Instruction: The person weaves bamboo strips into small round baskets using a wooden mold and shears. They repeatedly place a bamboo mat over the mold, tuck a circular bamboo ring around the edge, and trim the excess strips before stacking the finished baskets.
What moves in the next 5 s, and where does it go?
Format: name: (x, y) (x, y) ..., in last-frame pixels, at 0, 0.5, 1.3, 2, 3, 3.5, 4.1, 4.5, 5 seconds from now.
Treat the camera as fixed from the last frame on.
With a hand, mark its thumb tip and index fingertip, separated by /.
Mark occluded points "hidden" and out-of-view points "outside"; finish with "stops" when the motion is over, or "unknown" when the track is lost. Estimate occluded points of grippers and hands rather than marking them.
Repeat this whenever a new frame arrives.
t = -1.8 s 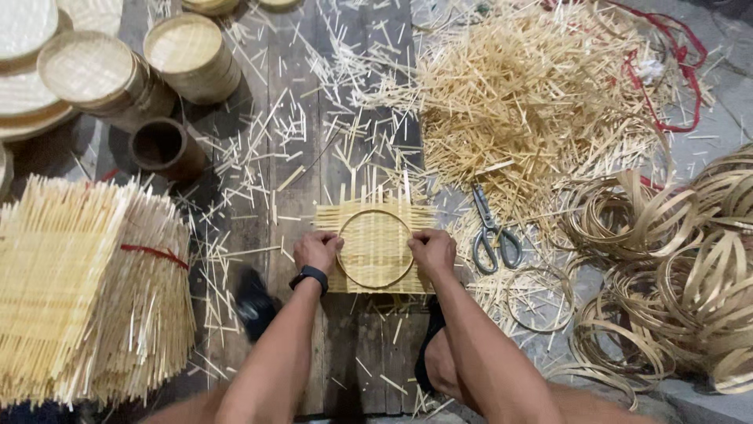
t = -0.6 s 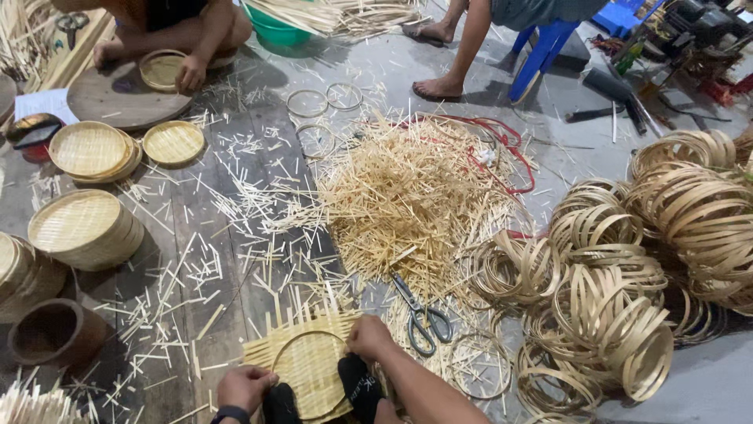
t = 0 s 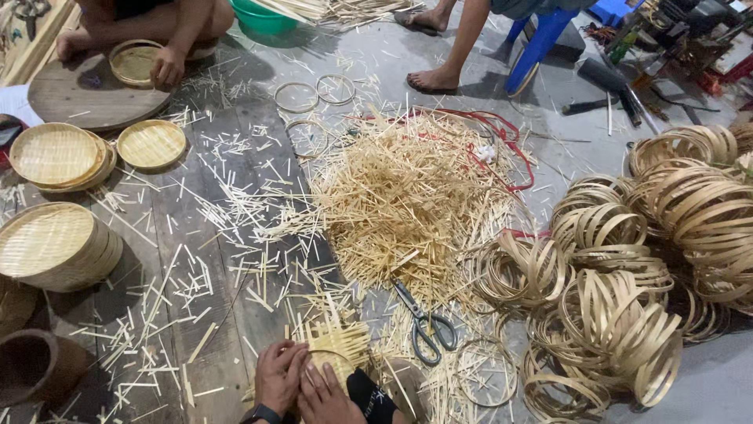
woven bamboo mat: (322, 371) (319, 373) (321, 376) (324, 374) (321, 379) (318, 391) (317, 394) (312, 386) (318, 411)
thin bamboo ring: (322, 383) (321, 383) (322, 384) (324, 383) (321, 379) (318, 385) (318, 390) (305, 376) hidden
metal shears: (422, 320) (422, 320) (422, 320) (422, 320) (422, 320) (422, 320) (422, 320) (422, 320) (396, 325)
left hand: (300, 355)/(302, 347) (304, 357)/(305, 344) (304, 356)/(306, 345) (304, 354)/(306, 345) (305, 350)/(295, 364) (303, 349)/(295, 363) (297, 354)/(297, 363) (308, 374)/(284, 373) outside/(262, 402)
right hand: (304, 409)/(303, 388) (306, 421)/(304, 400) (302, 421)/(296, 399) (305, 422)/(303, 408) (309, 343)/(316, 351) (317, 338)/(323, 357) (317, 342)/(325, 361) (375, 301)/(382, 307) (402, 356)/(410, 349)

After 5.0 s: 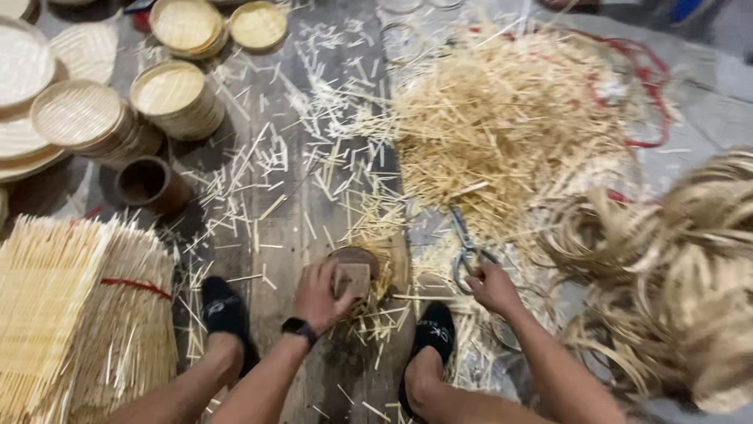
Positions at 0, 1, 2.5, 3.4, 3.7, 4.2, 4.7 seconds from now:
woven bamboo mat: (376, 292) (388, 278) (391, 262) (397, 261) (401, 265) (406, 267) (404, 276)
metal shears: (468, 250) (416, 273) (417, 264) (420, 265) (417, 263) (421, 264) (427, 263)
round wooden mold with handle: (352, 276) (360, 264) (368, 273) (371, 267) (372, 272) (374, 271) (367, 275)
left hand: (347, 291)/(334, 267) (383, 280)/(348, 248) (389, 294)/(373, 251) (389, 289)/(369, 248) (387, 290)/(380, 251) (376, 300)/(378, 249) (389, 306)/(386, 265)
right hand: (465, 279)/(476, 276) (423, 285)/(442, 271) (432, 272)/(444, 270) (443, 273)/(447, 278) (451, 276)/(448, 268) (448, 277)/(441, 264) (434, 282)/(442, 272)

